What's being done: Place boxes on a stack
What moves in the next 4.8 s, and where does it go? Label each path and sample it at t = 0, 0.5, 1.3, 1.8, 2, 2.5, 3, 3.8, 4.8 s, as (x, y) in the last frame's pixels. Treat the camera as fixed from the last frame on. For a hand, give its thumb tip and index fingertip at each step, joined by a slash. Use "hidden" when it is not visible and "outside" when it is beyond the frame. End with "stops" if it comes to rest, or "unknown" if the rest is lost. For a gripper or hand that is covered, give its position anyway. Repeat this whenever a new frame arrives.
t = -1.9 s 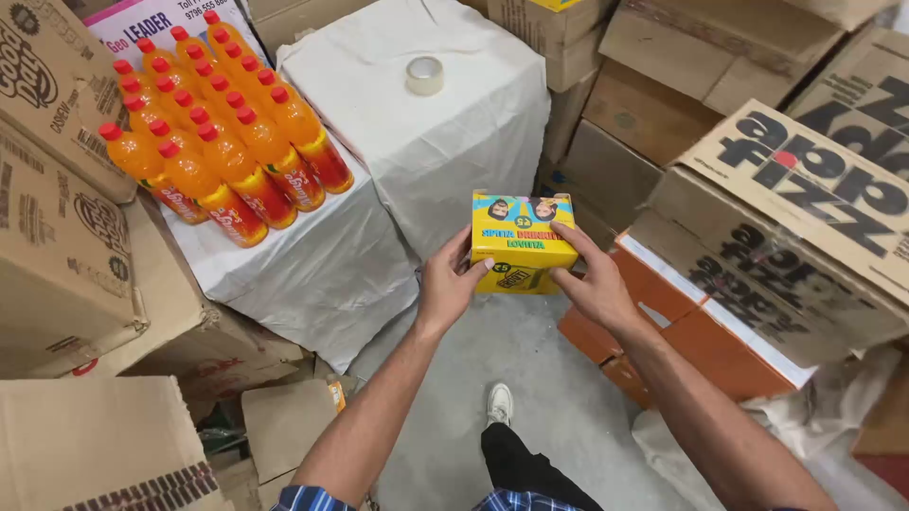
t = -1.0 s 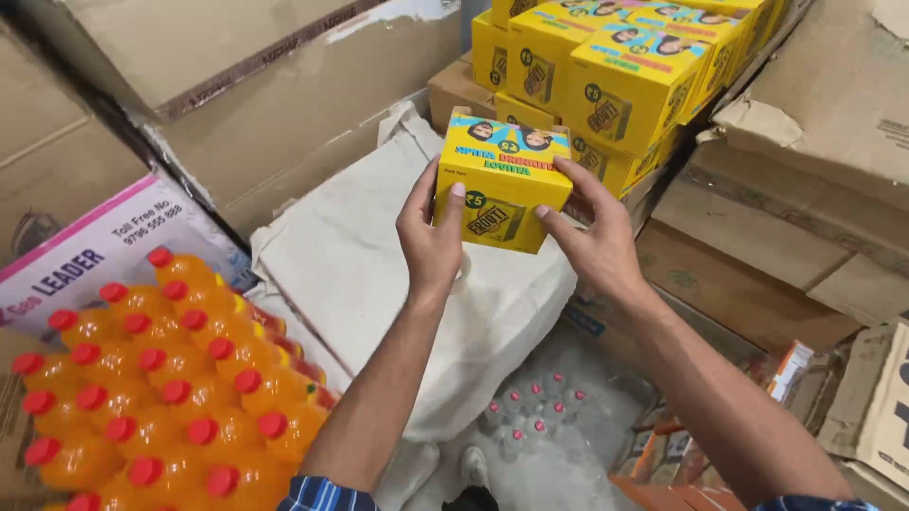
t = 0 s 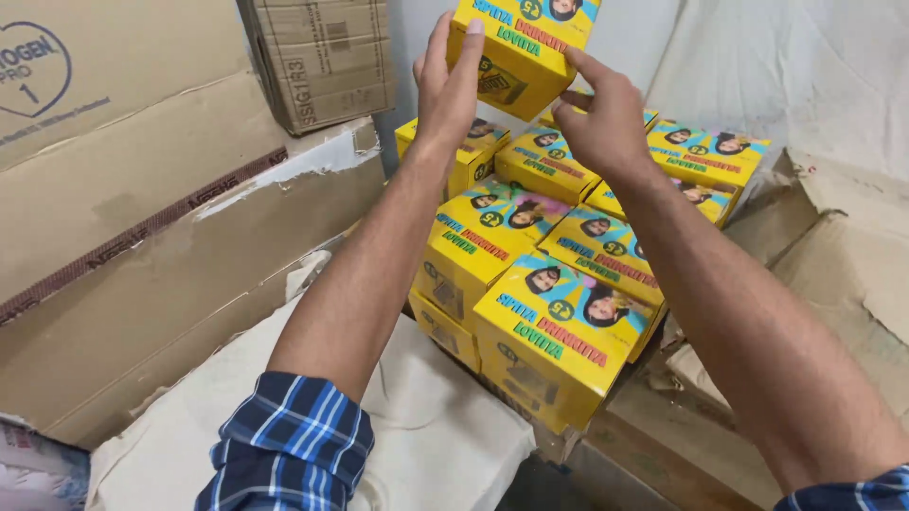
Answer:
yellow Frooti box: (523, 50) (514, 66) (515, 83) (498, 111) (501, 111) (486, 118) (486, 118) hidden hidden
left hand: (466, 33)/(445, 12) (491, 56)/(465, 35) (489, 72)/(469, 46) (485, 113)/(463, 113) (487, 116)/(479, 97) (452, 148)/(453, 90) (387, 278)/(399, 195) outside unknown
right hand: (564, 107)/(564, 45) (537, 108)/(540, 81) (522, 117)/(535, 95) (505, 151)/(512, 134) (518, 144)/(519, 118) (528, 132)/(525, 95) (521, 272)/(548, 199) outside unknown

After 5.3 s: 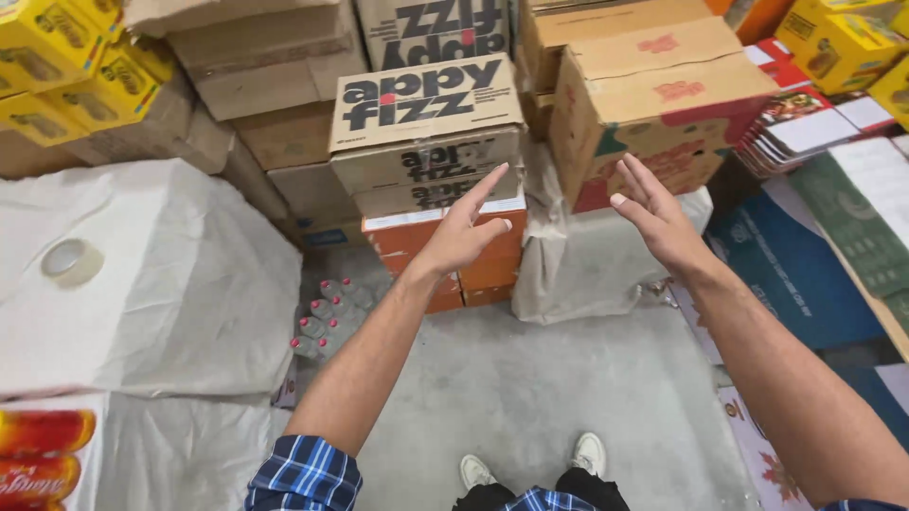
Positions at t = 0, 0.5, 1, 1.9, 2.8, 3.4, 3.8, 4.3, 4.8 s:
yellow Frooti box: (844, 48) (844, 48) (844, 48) (844, 48) (855, 45) (851, 54) (823, 73) (801, 85) (815, 75)
left hand: (505, 228)/(506, 163) (786, 199)/(799, 137) outside (839, 54)/(809, 47) (868, 23)/(839, 5) (873, 13)/(844, 5) (833, 36)/(817, 26) stops
right hand: (613, 200)/(625, 154) outside outside (879, 71)/outside (858, 53)/(874, 27) (870, 46)/(899, 34) (868, 60)/(894, 50) (860, 50)/(850, 55) (881, 23)/(879, 22)

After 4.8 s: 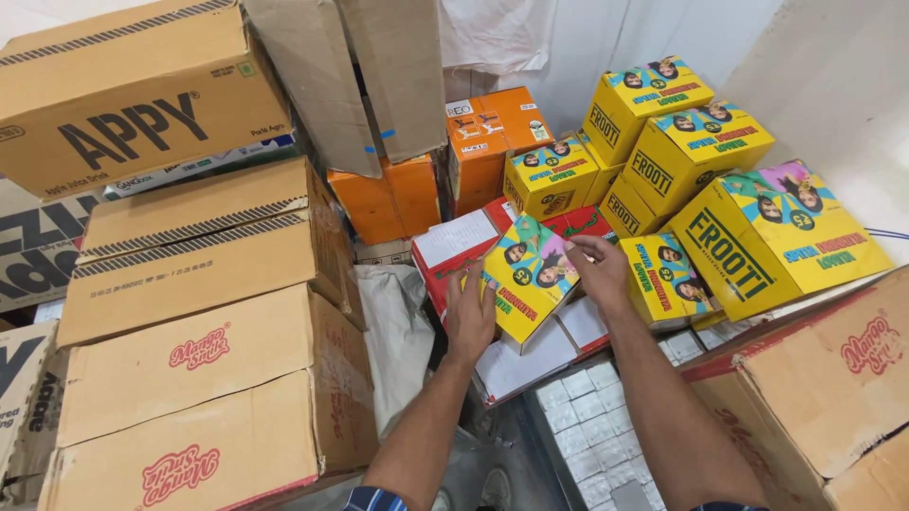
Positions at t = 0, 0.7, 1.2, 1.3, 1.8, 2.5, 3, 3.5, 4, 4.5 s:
yellow Frooti box: (530, 281) (532, 285) (534, 289) (533, 293) (522, 327) outside outside outside outside outside
left hand: (492, 285)/(483, 262) (495, 284)/(484, 263) (489, 296)/(482, 273) (492, 310)/(483, 279) (497, 403)/(493, 334) outside outside outside outside outside
right hand: (564, 248)/(569, 240) (573, 264)/(575, 258) (514, 346)/(553, 299) (514, 359)/(547, 300) (518, 408)/(540, 339) outside outside outside outside outside

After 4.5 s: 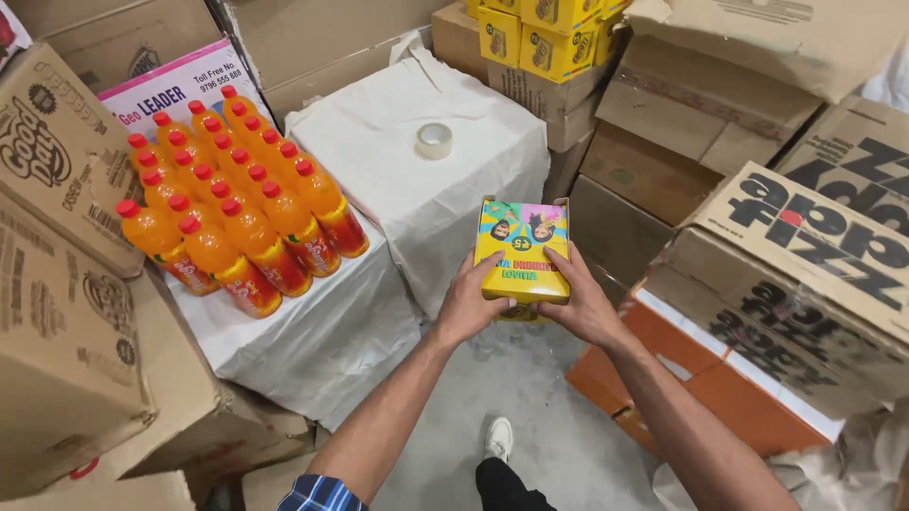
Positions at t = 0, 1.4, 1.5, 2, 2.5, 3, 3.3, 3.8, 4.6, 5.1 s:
yellow Frooti box: (524, 255) outside outside outside outside outside outside hidden hidden hidden
left hand: (512, 302)/(503, 251) outside outside outside outside outside outside (560, 86)/(564, 46) outside outside
right hand: (528, 307)/(539, 247) outside outside outside outside outside outside (609, 93)/(638, 54) outside unknown

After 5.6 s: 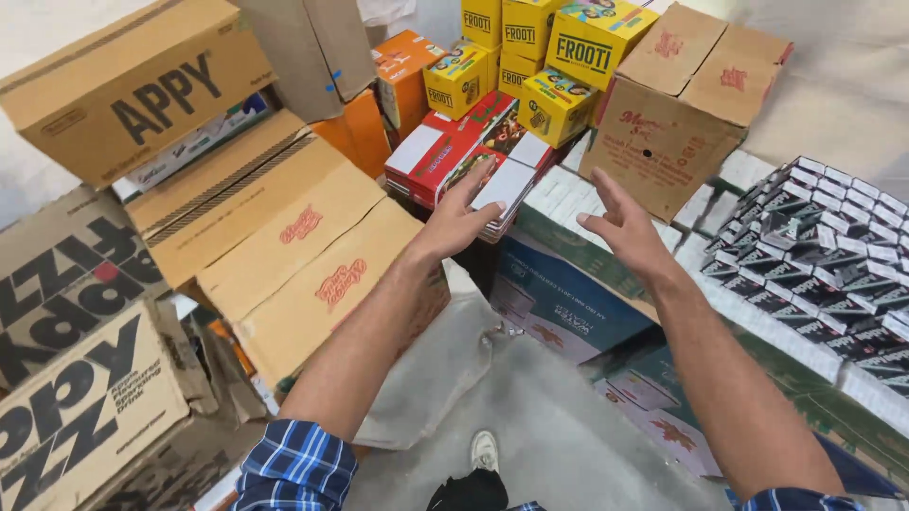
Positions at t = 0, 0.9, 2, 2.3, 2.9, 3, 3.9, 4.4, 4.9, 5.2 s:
yellow Frooti box: (599, 38) (599, 38) (590, 33) (584, 38) (556, 51) (553, 54) (507, 136) (521, 241) (504, 365) outside
left hand: (500, 205)/(496, 155) (551, 76)/(541, 45) (623, 23)/(593, 16) (621, 29)/(584, 24) (576, 71)/(546, 38) (568, 86)/(549, 49) (506, 183)/(494, 138) (523, 296)/(506, 247) (523, 435)/(492, 384) outside
right hand: (577, 221)/(596, 165) (589, 39)/(595, 6) (632, 22)/(635, 13) (624, 32)/(627, 19) (583, 53)/(578, 21) (587, 67)/(574, 29) (537, 171)/(526, 126) (555, 290)/(543, 237) (558, 420)/(531, 367) outside

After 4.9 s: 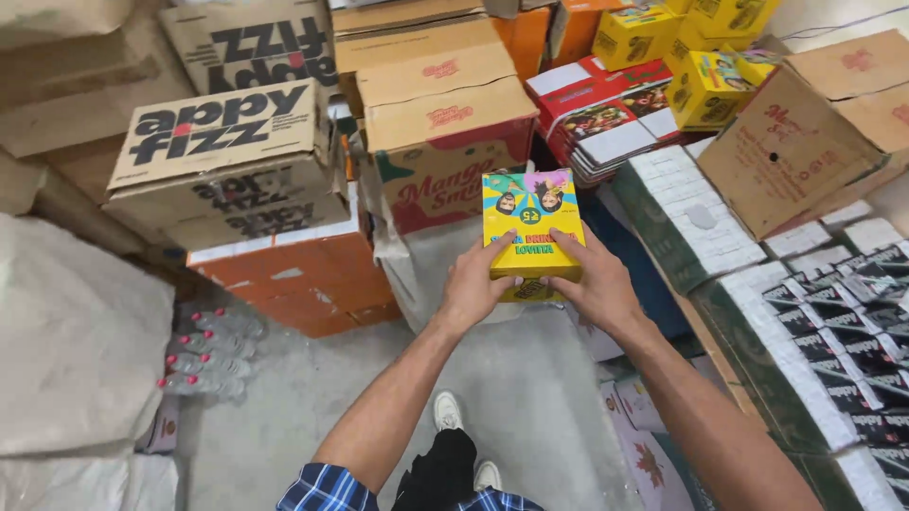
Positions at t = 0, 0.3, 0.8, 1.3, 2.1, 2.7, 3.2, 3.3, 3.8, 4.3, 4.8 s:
yellow Frooti box: (531, 230) (375, 273) (19, 400) outside outside outside outside outside outside hidden hidden
left hand: (515, 279)/(514, 230) (383, 325)/(366, 277) (84, 443)/(35, 400) outside outside outside outside outside outside outside outside
right hand: (548, 279)/(551, 229) (411, 316)/(399, 263) (111, 416)/(64, 371) outside outside outside outside outside outside outside outside

